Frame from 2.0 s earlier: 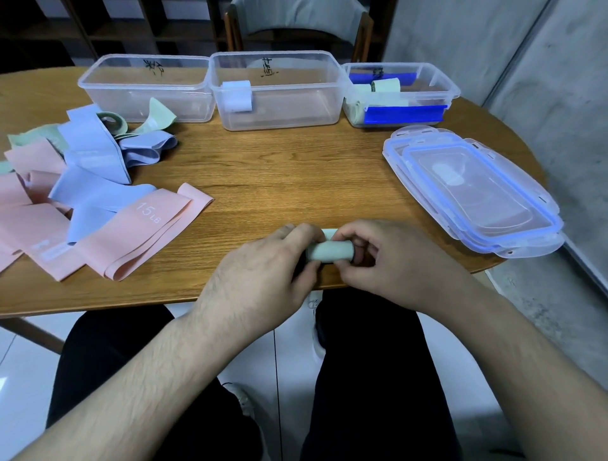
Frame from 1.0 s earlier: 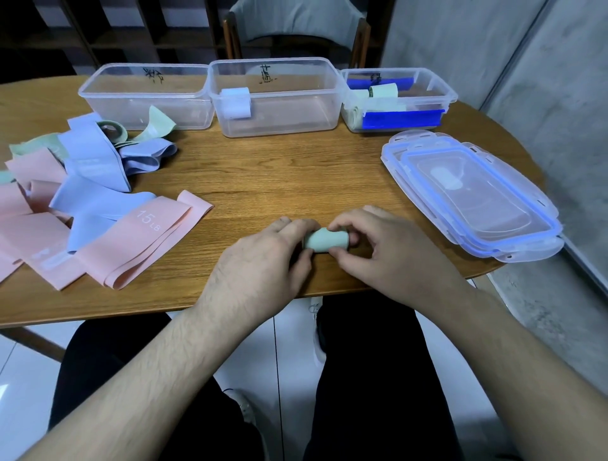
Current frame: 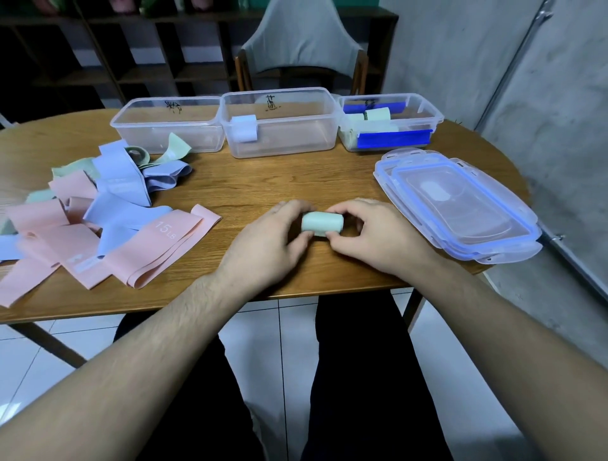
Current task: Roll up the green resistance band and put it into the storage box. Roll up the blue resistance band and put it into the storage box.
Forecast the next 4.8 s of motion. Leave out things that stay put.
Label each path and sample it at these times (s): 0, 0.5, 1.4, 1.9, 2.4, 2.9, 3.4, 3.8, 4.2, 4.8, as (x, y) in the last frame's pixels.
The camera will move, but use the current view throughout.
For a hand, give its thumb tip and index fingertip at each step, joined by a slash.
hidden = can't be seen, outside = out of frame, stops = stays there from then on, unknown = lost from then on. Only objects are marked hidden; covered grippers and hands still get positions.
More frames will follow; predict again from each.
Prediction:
green resistance band: (322, 223) (347, 193) (390, 121) (406, 108) (395, 123) (385, 131) (387, 131) (381, 128) stops
left hand: (311, 232)/(315, 207) (349, 187)/(347, 192) (386, 126)/(395, 116) (388, 113)/(389, 112) (381, 124)/(382, 120) (381, 125)/(384, 121) (382, 122)/(384, 116) (380, 101)/(374, 108) (351, 156)/(336, 166) (241, 217)/(240, 220)
right hand: (328, 234)/(322, 213) (337, 215)/(364, 197) (406, 124)/(399, 110) (420, 102)/(419, 97) (402, 119)/(403, 116) (397, 135)/(399, 136) (397, 117)/(404, 120) (390, 96)/(399, 99) (353, 148)/(348, 162) (242, 201)/(250, 217)

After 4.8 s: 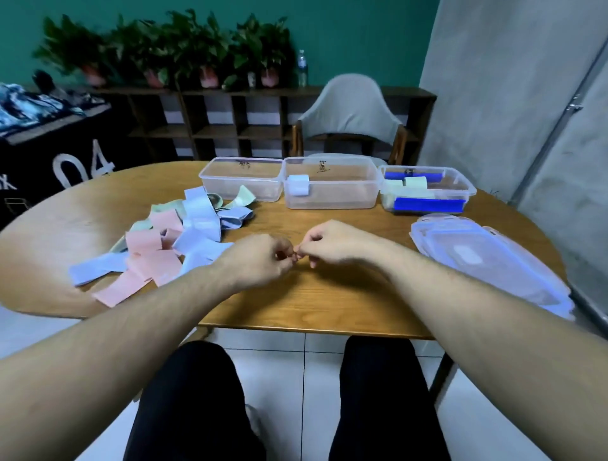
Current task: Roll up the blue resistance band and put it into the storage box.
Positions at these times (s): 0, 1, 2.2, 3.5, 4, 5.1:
blue resistance band: (199, 251) (202, 243) (351, 235) (349, 255) (350, 253) (351, 249)
pink 15 LB resistance band: hidden (260, 294) (234, 265) (246, 270) stops
left hand: (295, 259)/(292, 262) (221, 249)/(218, 247) (302, 251)/(307, 251) (318, 194)/(330, 195) (337, 203)/(335, 209) (361, 313)/(359, 297)
right hand: (297, 247)/(302, 260) (230, 247)/(231, 247) (351, 206)/(353, 213) (359, 230)/(354, 241) (353, 232)/(350, 239) (373, 307)/(363, 289)

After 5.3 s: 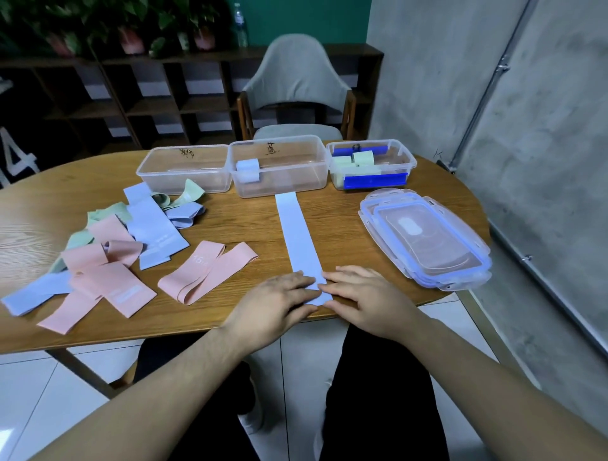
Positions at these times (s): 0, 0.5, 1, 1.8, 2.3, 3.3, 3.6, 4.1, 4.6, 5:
left hand: (316, 308)/(317, 295) (307, 303)/(307, 291) (302, 295)/(305, 286) (305, 303)/(304, 294) (303, 306)/(308, 300) (300, 294)/(308, 292) (299, 301)/(306, 293) (298, 292)/(306, 287) (296, 282)/(303, 281) (298, 290)/(300, 282)
right hand: (329, 301)/(318, 286) (320, 294)/(317, 289) (317, 295)/(313, 289) (320, 300)/(313, 295) (318, 305)/(312, 301) (314, 297)/(314, 296) (317, 299)/(314, 296) (318, 293)/(311, 289) (315, 288)/(312, 288) (319, 294)/(316, 281)

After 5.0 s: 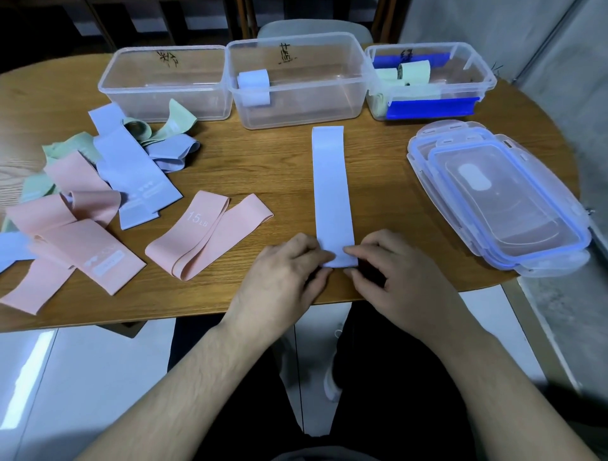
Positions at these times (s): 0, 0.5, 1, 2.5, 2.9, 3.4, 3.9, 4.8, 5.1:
blue resistance band: (333, 200) (329, 208) (329, 209) (329, 221) (330, 219) (329, 216) (328, 224) stops
left hand: (328, 267)/(330, 253) (330, 273)/(334, 262) (328, 267)/(334, 260) (331, 282)/(333, 270) (328, 277)/(332, 264) (325, 271)/(329, 257) (326, 276)/(332, 262) (324, 278)/(327, 258) (327, 271)/(327, 252)
right hand: (354, 270)/(350, 253) (357, 273)/(349, 265) (354, 268)/(342, 254) (356, 282)/(350, 271) (358, 281)/(350, 267) (354, 274)/(346, 256) (355, 276)/(347, 265) (350, 276)/(343, 254) (348, 271)/(343, 254)

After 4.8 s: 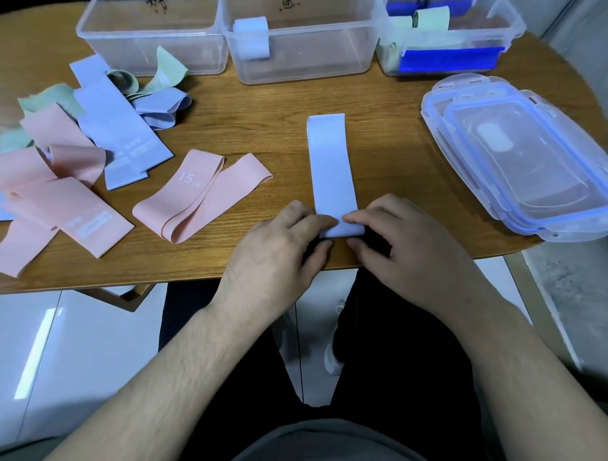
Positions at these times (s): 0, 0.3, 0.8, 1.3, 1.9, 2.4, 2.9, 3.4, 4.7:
blue resistance band: (332, 183) (331, 181) (333, 194) (332, 193) (331, 190) (338, 200) (339, 207) (339, 205) (337, 197)
left hand: (327, 241)/(330, 220) (330, 233)/(331, 215) (335, 241)/(336, 224) (327, 234)/(331, 218) (330, 234)/(332, 214) (338, 241)/(338, 225) (336, 250)/(338, 232) (336, 239)/(338, 220) (329, 229)/(333, 207)
right hand: (355, 240)/(348, 217) (354, 235)/(349, 216) (355, 240)/(350, 229) (354, 246)/(348, 222) (355, 238)/(347, 214) (360, 244)/(352, 230) (361, 251)/(350, 234) (358, 246)/(349, 231) (355, 233)/(348, 214)

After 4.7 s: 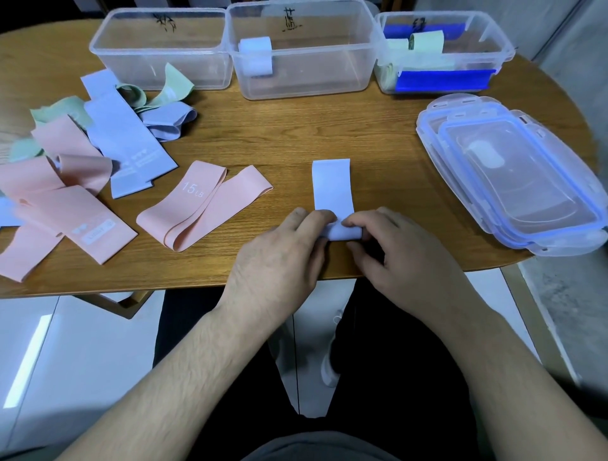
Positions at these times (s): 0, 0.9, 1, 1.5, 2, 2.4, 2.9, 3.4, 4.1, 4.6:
blue resistance band: (334, 209) (336, 208) (338, 215) (338, 233) (338, 231) (338, 228) (338, 223) (339, 217) (339, 212) (343, 242)
left hand: (326, 240)/(331, 219) (335, 230)/(331, 217) (334, 240)/(332, 224) (331, 262)/(334, 240) (328, 255)/(331, 236) (325, 252)/(329, 232) (327, 248)/(329, 226) (323, 237)/(331, 212) (329, 224)/(329, 202) (334, 256)/(335, 232)
right hand: (352, 244)/(345, 225) (351, 237)/(343, 220) (351, 246)/(345, 229) (351, 261)/(346, 244) (352, 263)/(347, 243) (353, 251)/(345, 231) (352, 245)/(347, 226) (350, 239)/(344, 217) (350, 227)/(338, 208) (354, 258)/(345, 236)

